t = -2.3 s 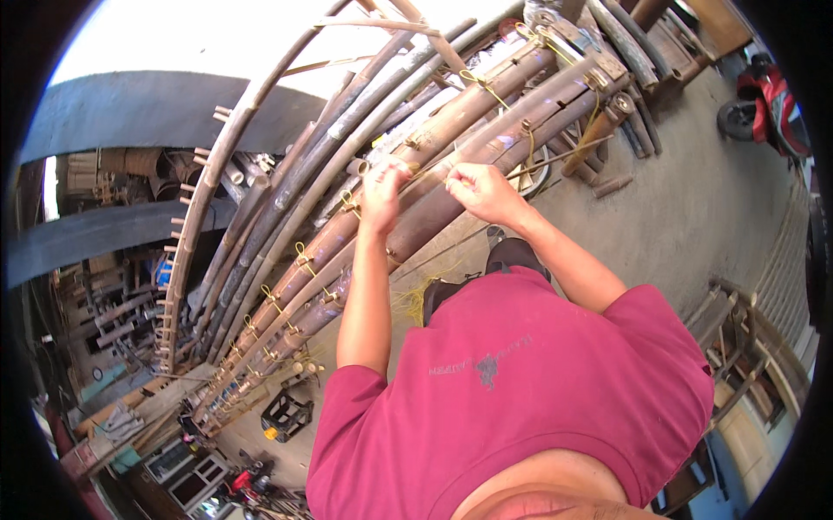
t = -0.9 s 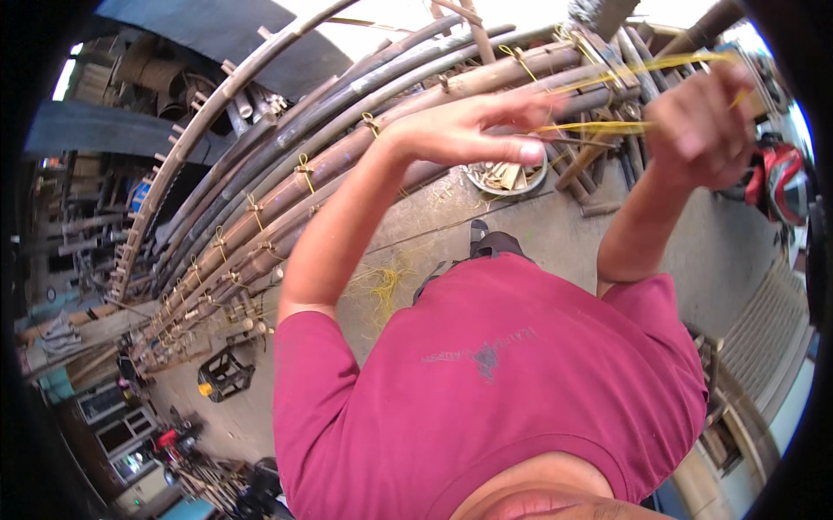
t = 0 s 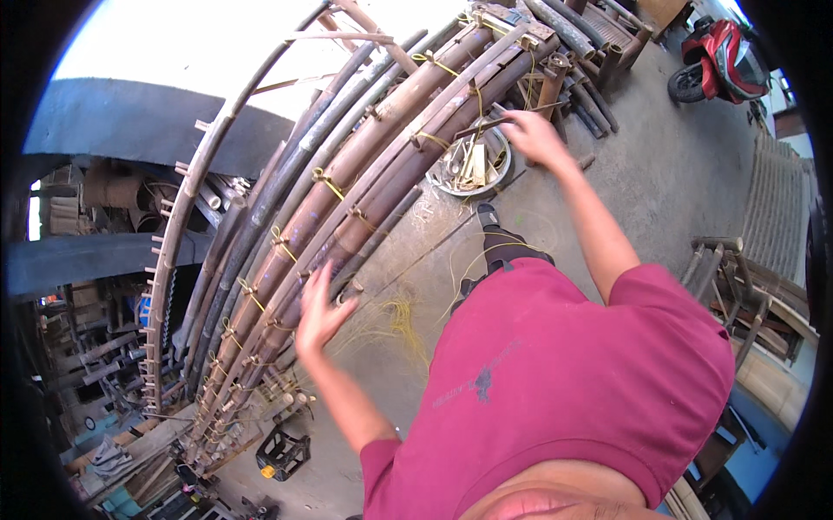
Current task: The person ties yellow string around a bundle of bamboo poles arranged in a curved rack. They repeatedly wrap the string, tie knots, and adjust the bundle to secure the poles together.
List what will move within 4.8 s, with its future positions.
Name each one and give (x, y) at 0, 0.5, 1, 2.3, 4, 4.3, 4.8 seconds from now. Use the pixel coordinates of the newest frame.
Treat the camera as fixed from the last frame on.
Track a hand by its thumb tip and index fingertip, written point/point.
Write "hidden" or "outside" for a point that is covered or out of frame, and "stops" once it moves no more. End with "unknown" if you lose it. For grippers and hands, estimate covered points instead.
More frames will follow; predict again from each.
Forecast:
yellow string: (479, 104) (383, 132) (380, 127) (412, 148) (385, 128) stops
yellow string: (445, 68) (445, 68) (445, 68) (445, 68) (448, 79) (447, 60) (506, 22)
long thin bamboo slat: (325, 231) (342, 193) (339, 195) (337, 204) (358, 174) stops
left hand: (356, 304)/(327, 263) (383, 151)/(374, 147) (395, 147)/(389, 142) (386, 136)/(388, 141) (444, 90)/(455, 80) (441, 60)/(440, 64) (535, 56)/(532, 57)
right hand: (505, 128)/(505, 114) (403, 140)/(407, 150) (381, 130)/(383, 130) (429, 184)/(438, 185) (467, 91)/(469, 99) (445, 47)/(447, 51) outside

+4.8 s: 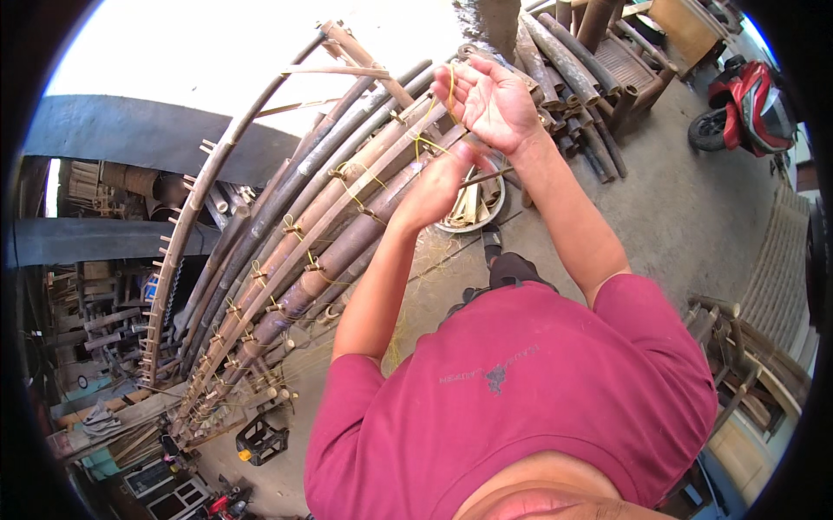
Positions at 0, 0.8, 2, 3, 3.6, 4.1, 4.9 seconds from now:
yellow string: (450, 97) (602, 238) (407, 134) (405, 125) (412, 130) stops
long thin bamboo slat: (319, 227) (319, 227) (341, 194) (334, 185) (406, 120) stops
left hand: (465, 147)/(479, 135) (168, 432)/(173, 433) (412, 151)/(409, 147) (410, 139)/(414, 142) (378, 90)/(385, 94) (428, 71)/(430, 80) (452, 87)/(460, 89)
right hand: (476, 60)/(444, 63) (647, 197)/(641, 190) (415, 149)/(417, 148) (412, 124)/(415, 123) (440, 197)/(446, 197) (510, 135)/(521, 134) (500, 134)/(502, 137)

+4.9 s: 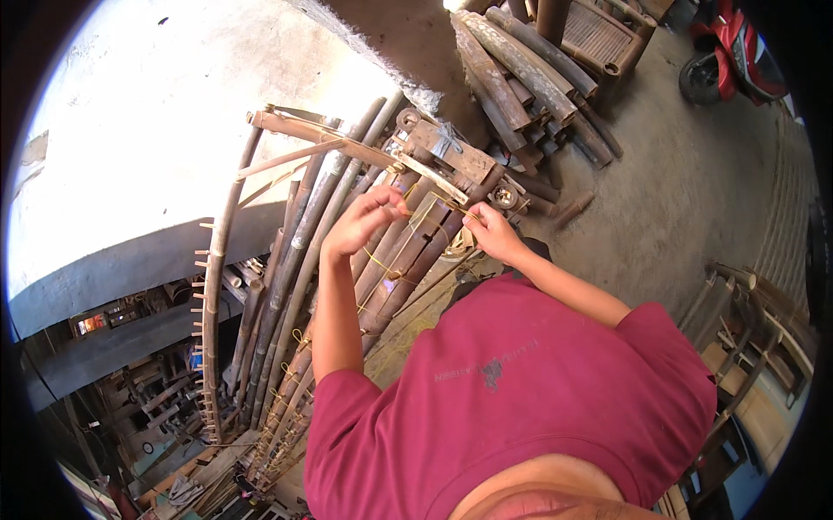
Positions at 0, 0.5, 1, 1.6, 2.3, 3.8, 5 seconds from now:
yellow string: (436, 201) (414, 187) (421, 416) (599, 374) (420, 210) (407, 177) (410, 174)
long thin bamboo slat: (371, 270) (371, 270) (371, 270) (371, 270) (354, 306) (360, 303) (321, 350)
left hand: (394, 216)/(405, 208) (430, 201)/(434, 188) (438, 413)/(515, 317) (273, 496)/(275, 491) (413, 212)/(400, 198) (429, 190)/(417, 183) (363, 140)/(368, 139)
right hand: (465, 218)/(469, 218) (421, 191)/(428, 183) (449, 286)/(414, 290) (710, 194)/(705, 185) (433, 210)/(439, 199) (417, 175)/(420, 169) (477, 235)/(482, 233)

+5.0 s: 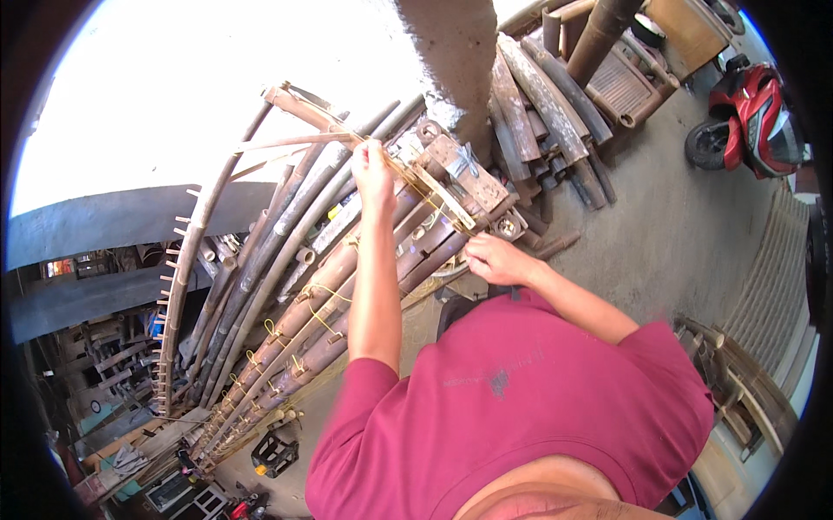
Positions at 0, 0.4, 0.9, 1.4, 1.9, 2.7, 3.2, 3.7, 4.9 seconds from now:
yellow string: (423, 192) (405, 216) (427, 230) stops
yellow string: (280, 342) (280, 342) (286, 342) (281, 371) (262, 373) (269, 481) (420, 413) (299, 338) (284, 352)
long thin bamboo slat: (332, 305) (332, 305) (332, 305) (332, 305) (332, 305) (332, 305) (332, 305) (332, 305) (258, 397)
left hand: (374, 144)/(379, 144) (367, 203)/(367, 199) (277, 316)/(282, 320) (269, 333)/(272, 335) (281, 355)/(284, 350) (215, 425)/(213, 418) (266, 500)/(266, 498) (335, 412)/(326, 395) (301, 351)/(295, 341)
right hand: (472, 263)/(477, 261) (511, 231)/(500, 228) (318, 378)/(317, 364) (310, 370)/(314, 369) (272, 364)/(279, 350) (368, 474)/(354, 483) (481, 357)/(489, 351) (294, 322)/(284, 308) (298, 344)/(301, 338)

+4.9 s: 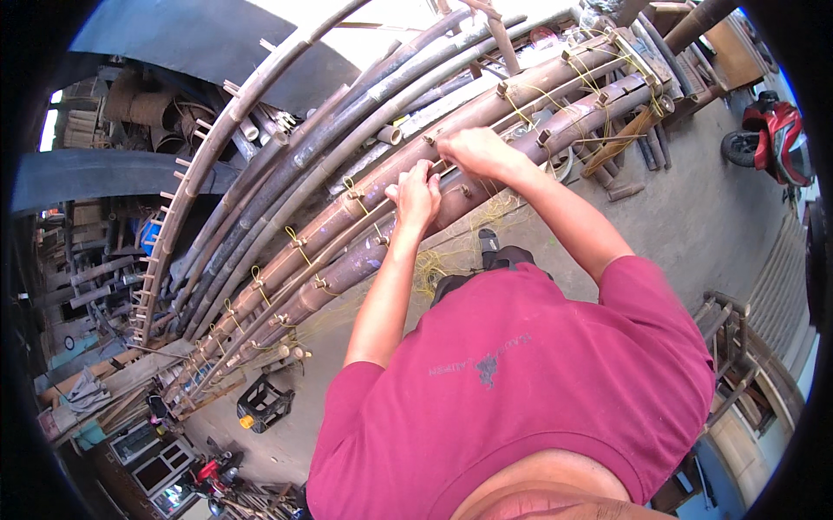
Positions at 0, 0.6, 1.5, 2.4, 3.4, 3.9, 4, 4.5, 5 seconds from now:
yellow string: (358, 201) (358, 201) (358, 201) (348, 215) (355, 256) (425, 279) (465, 358) (525, 237) (370, 213)
long thin bamboo slat: (364, 224) (364, 221) (323, 252) (323, 252) (323, 252) (323, 252) (323, 252) (323, 252) (312, 266)
left hand: (438, 178)/(431, 164) (436, 158)/(439, 156) (403, 90)/(413, 98) (342, 169)/(347, 181) (365, 357)/(429, 304) (171, 370)/(167, 362) (170, 442)/(167, 435) (358, 374)/(346, 352) (370, 216)/(366, 205)
right hand: (450, 158)/(453, 154) (445, 151)/(444, 146) (469, 227)/(475, 227) (394, 254)/(407, 238) (334, 214)/(319, 231) (707, 188)/(713, 173) (694, 216)/(696, 207) (544, 234)/(556, 227) (382, 224)/(390, 219)

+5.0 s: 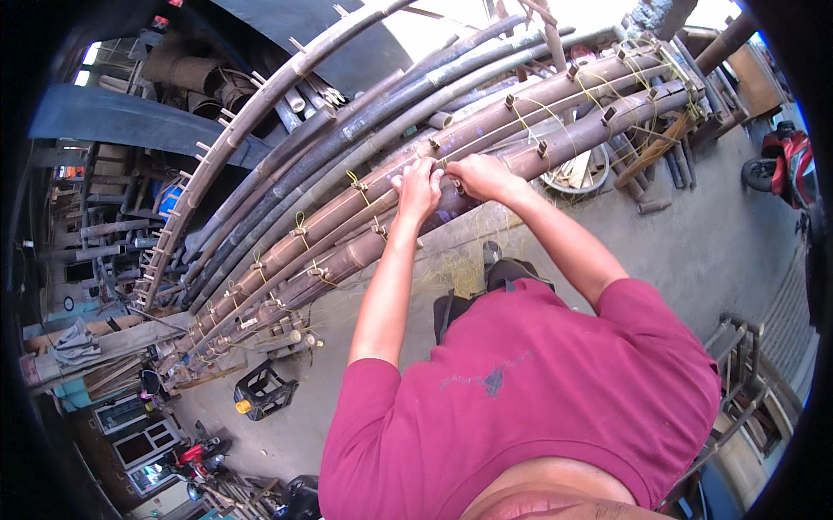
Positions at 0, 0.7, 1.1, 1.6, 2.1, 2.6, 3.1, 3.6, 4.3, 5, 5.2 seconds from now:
yellow string: (440, 166) (439, 154) (437, 149) (454, 182) (444, 174) (448, 162) (448, 162) (448, 162) (448, 162) hidden hidden
yellow string: (362, 195) (362, 195) (362, 195) (362, 195) (362, 195) (374, 206) (377, 209) (370, 212) (340, 278) (480, 379) (530, 286)
long thin bamboo slat: (371, 212) (368, 214) (369, 212) (373, 209) (390, 197) stops
left hand: (439, 171)/(435, 160) (440, 159)/(441, 159) (440, 159)/(442, 159) (439, 159)/(439, 162) (424, 112)/(421, 112) (362, 171)/(359, 181) (351, 178)/(349, 182) (357, 208)/(371, 202) (266, 327)/(369, 299) (166, 420)/(171, 416) (256, 364)/(246, 356)
right hand: (452, 178)/(459, 176) (451, 149)/(449, 148) (443, 152)/(448, 145) (458, 229)/(470, 233) (475, 227)/(474, 239) (417, 240)/(434, 234) (395, 244)/(401, 243) (378, 222)/(381, 226) (320, 226)/(314, 237) (638, 278)/(634, 265) (581, 268)/(593, 263)

